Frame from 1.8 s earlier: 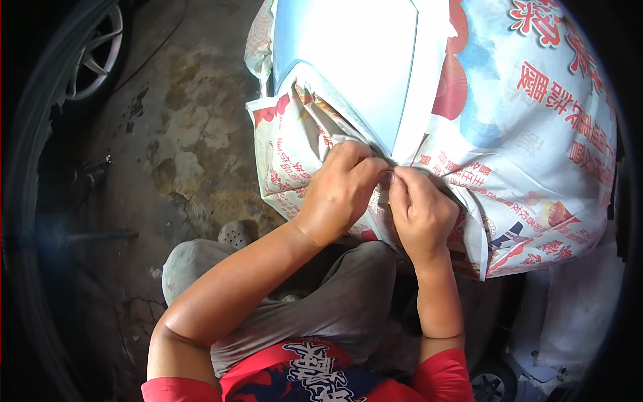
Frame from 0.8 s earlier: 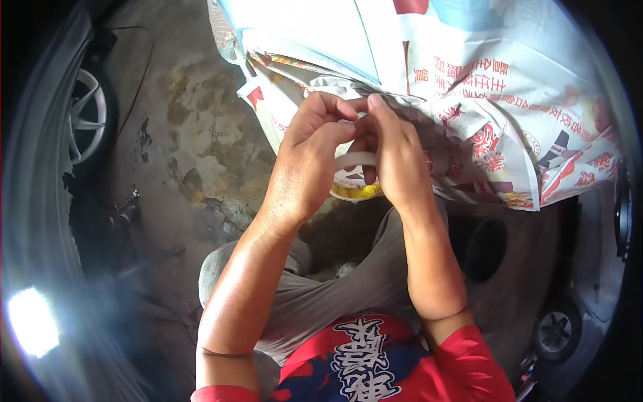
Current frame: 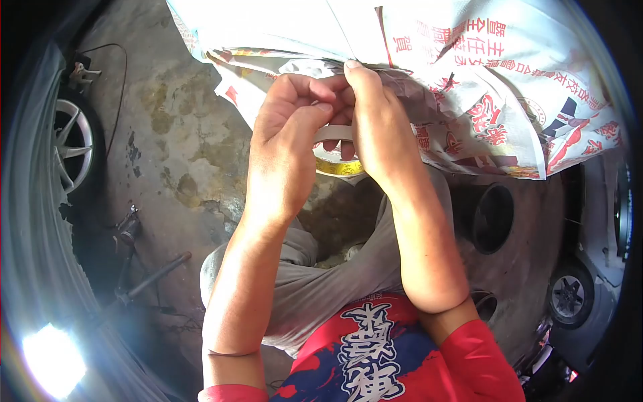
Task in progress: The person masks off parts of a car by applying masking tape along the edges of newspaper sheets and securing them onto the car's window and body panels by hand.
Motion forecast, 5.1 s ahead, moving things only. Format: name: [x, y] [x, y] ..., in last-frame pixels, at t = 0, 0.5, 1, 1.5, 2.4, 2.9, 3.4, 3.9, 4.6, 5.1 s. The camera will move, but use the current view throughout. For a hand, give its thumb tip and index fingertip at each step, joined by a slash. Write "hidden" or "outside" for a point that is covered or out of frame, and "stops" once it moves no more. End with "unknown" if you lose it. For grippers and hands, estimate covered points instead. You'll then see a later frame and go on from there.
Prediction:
roll of masking tape: [339, 150] [405, 163] [451, 175] [463, 179] [470, 177] [492, 217] [511, 218] [505, 209] hidden hidden
left hand: [319, 105]/[326, 93] [342, 140]/[340, 127] [421, 198]/[428, 184] [430, 194]/[435, 181] [441, 191]/[447, 169] [469, 213]/[483, 211] [494, 224]/[505, 222] [500, 225]/[501, 219] [544, 161]/[553, 154] [538, 133]/[560, 133]
right hand: [347, 72]/[327, 100] [402, 203]/[404, 157] [426, 220]/[442, 169] [433, 216]/[465, 167] [454, 216]/[465, 199] [480, 250]/[488, 230] [498, 248]/[507, 222] [492, 236]/[504, 211] [549, 175]/[543, 158] [548, 170]/[544, 157]

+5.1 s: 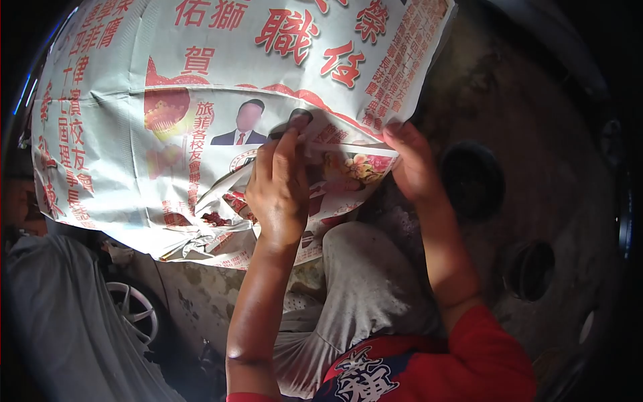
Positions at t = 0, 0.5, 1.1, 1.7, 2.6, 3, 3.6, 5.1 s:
roll of masking tape: hidden hidden [415, 140] [261, 283] [245, 289] [246, 290] [212, 304] hidden
left hand: [297, 148]/[294, 129] [295, 133]/[286, 124] [326, 178]/[317, 140] [260, 308]/[250, 300] [251, 313]/[241, 310] [242, 310]/[236, 306] [215, 306]/[213, 302] [196, 243]/[202, 243]
right hand: [389, 128]/[377, 121] [390, 128]/[375, 119] [424, 130]/[412, 119] [285, 303]/[279, 294] [271, 301]/[249, 283] [270, 298]/[255, 274] [210, 309]/[215, 303] [203, 250]/[194, 235]

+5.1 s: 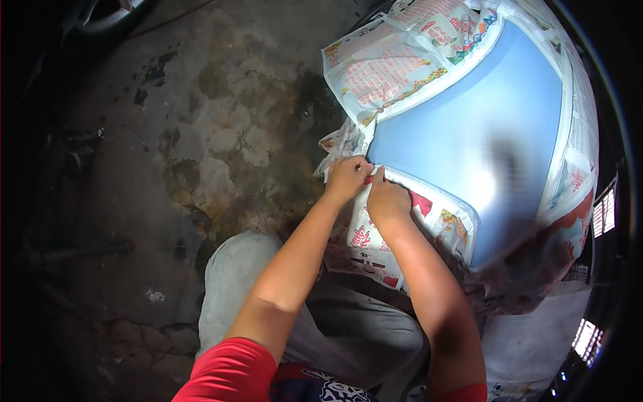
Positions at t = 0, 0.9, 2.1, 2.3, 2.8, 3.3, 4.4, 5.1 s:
roll of masking tape: hidden hidden hidden hidden hidden [398, 314] [391, 257] [378, 282]
left hand: [370, 166]/[364, 169] [371, 164]/[364, 172] [376, 181]/[384, 170] [404, 194]/[416, 181] [450, 230]/[462, 210] [416, 232]/[428, 200] [363, 197]/[352, 212] [339, 194]/[344, 189]
right hand: [379, 194]/[385, 169] [374, 187]/[379, 167] [381, 299]/[380, 279] [378, 298]/[379, 290] [386, 310]/[388, 305] [401, 320]/[397, 307] [384, 278]/[387, 254] [369, 316]/[372, 289]

